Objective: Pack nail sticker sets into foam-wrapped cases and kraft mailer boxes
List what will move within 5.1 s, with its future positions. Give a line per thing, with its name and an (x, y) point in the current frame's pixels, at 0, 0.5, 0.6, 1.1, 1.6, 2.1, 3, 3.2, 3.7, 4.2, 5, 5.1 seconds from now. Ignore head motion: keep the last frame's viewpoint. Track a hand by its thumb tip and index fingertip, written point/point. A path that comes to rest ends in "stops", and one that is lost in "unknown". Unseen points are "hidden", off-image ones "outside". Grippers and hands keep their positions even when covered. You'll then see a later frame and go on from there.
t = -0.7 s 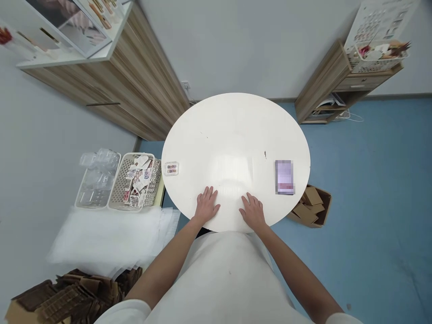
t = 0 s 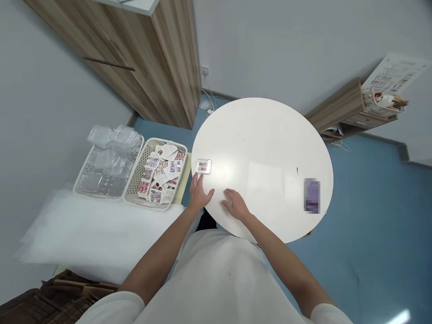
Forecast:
white foam sheet: (257, 200) (257, 200) (257, 200) (257, 200) (257, 200) (258, 195) (262, 197) (259, 194) (258, 191) (261, 190) (253, 203) (254, 204)
clear case of nail stickers: (203, 167) (204, 166) (205, 169) (249, 189) (265, 213) (261, 213) hidden hidden hidden hidden hidden hidden
left hand: (213, 190)/(203, 175) (204, 181)/(197, 168) (203, 181)/(199, 169) (241, 199)/(242, 189) (257, 224)/(258, 214) (256, 232)/(264, 218) (260, 226)/(264, 222) (263, 221)/(264, 217) (264, 209)/(260, 210) (260, 214)/(267, 199) (264, 229)/(257, 217) (264, 229)/(259, 218)
right hand: (223, 201)/(224, 191) (208, 176)/(210, 169) (210, 175)/(211, 170) (262, 203)/(256, 195) (280, 227)/(270, 219) (264, 233)/(264, 217) (264, 243)/(260, 232) (264, 240)/(258, 230) (273, 215)/(266, 209) (270, 205)/(267, 199) (262, 227)/(262, 217) (263, 225)/(262, 218)

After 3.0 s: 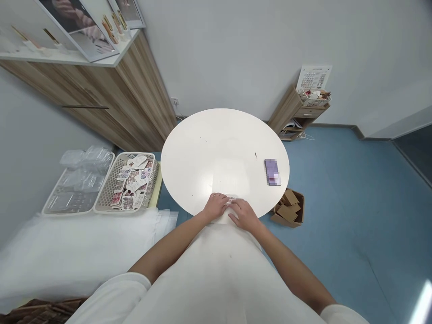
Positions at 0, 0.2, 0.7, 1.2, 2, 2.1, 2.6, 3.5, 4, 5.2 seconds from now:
white foam sheet: (229, 184) (227, 182) (226, 180) (231, 180) (225, 193) (226, 194) (225, 191) (227, 191) (225, 194) (216, 193)
left hand: (227, 206)/(231, 202) (229, 200)/(231, 198) (228, 190)/(227, 193) (228, 197)/(232, 183) (232, 209)/(227, 201) (232, 208)/(228, 201) (219, 195)/(213, 201) (226, 201)/(229, 189) (216, 201)/(226, 193) (212, 205)/(203, 195)
right hand: (229, 217)/(226, 209) (231, 215)/(225, 209) (238, 194)/(231, 190) (237, 188)/(233, 184) (232, 208)/(231, 201) (233, 207)/(231, 201) (236, 194)/(234, 191) (236, 188)/(242, 180) (234, 200)/(239, 192) (226, 203)/(227, 191)

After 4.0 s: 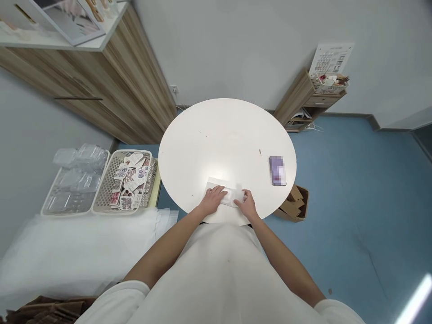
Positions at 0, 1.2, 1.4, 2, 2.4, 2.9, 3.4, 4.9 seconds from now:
white foam sheet: (226, 193) (217, 192) (215, 195) (220, 194) (219, 197) (220, 195) (223, 208) (219, 193)
left hand: (217, 202)/(227, 194) (212, 206)/(203, 195) (211, 203)/(200, 195) (219, 206)/(221, 202) (215, 206)/(218, 198) (218, 208)/(221, 196) (223, 221)/(225, 205) (215, 197)/(211, 197)
right hand: (236, 201)/(241, 192) (227, 203)/(228, 191) (225, 207)/(225, 194) (222, 207)/(221, 195) (222, 203)/(222, 196) (222, 212)/(218, 195) (228, 218)/(223, 208) (226, 200)/(224, 193)

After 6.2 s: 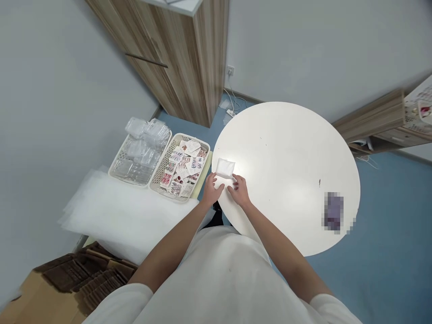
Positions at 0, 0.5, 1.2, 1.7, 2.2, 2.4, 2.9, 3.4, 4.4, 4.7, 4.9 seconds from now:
kraft mailer box: (28, 306) (28, 306) (28, 306) (79, 296) (70, 301) (58, 310) (124, 278) (215, 238) (271, 211) (273, 202) (274, 201)
left hand: (223, 184)/(217, 173) (229, 213)/(226, 205) outside/(117, 318) outside outside outside outside (165, 308)/(152, 282) (254, 217)/(252, 209) (257, 207)/(254, 199) (258, 206)/(254, 197)
right hand: (230, 187)/(233, 174) (241, 214)/(236, 208) (171, 283)/(162, 277) outside outside outside (129, 321)/(133, 287) (263, 271)/(256, 247) (306, 250)/(297, 240) (301, 238)/(292, 232) (297, 236)/(292, 228)

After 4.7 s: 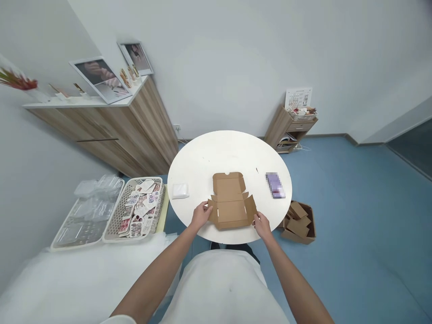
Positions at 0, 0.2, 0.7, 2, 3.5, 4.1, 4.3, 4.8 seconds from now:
kraft mailer box: (230, 202) (231, 201) (234, 196) (232, 196) (222, 211) stops
left hand: (212, 209)/(210, 205) (214, 208)/(211, 204) (229, 234)/(229, 212) (228, 227)/(227, 199) (203, 222)/(203, 217) (207, 218)/(207, 218) (208, 219)/(206, 220) (204, 224)/(205, 221)
right hand: (256, 216)/(251, 217) (254, 217)/(251, 214) (252, 195)/(256, 191) (247, 194)/(246, 187) (232, 236)/(233, 210) (230, 242)/(231, 210) stops

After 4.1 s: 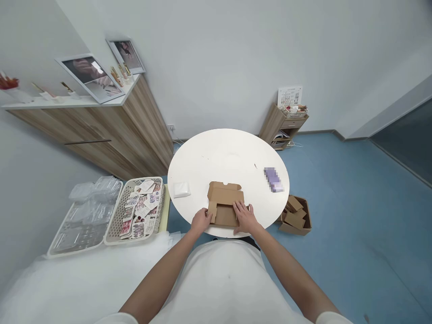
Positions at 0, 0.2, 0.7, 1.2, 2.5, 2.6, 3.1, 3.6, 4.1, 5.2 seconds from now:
kraft mailer box: (226, 205) (226, 205) (226, 205) (226, 206) (230, 204) (230, 204) (232, 204) (232, 203) (243, 188) (243, 186)
left hand: (211, 213)/(209, 213) (211, 214)/(209, 215) (207, 219)/(208, 216) (216, 231)/(211, 202) (224, 231)/(219, 203) (225, 232)/(219, 203) (229, 229)/(222, 203) (223, 219)/(215, 210) (234, 202)/(229, 197) (211, 206)/(207, 201)
right hand: (234, 234)/(233, 204) (234, 235)/(234, 204) (234, 235)/(233, 204) (235, 234)/(233, 204) (244, 217)/(244, 213) (245, 217)/(244, 213) (246, 216)/(247, 209) (244, 218)/(248, 209) (254, 205)/(256, 197) (232, 201)/(229, 199)

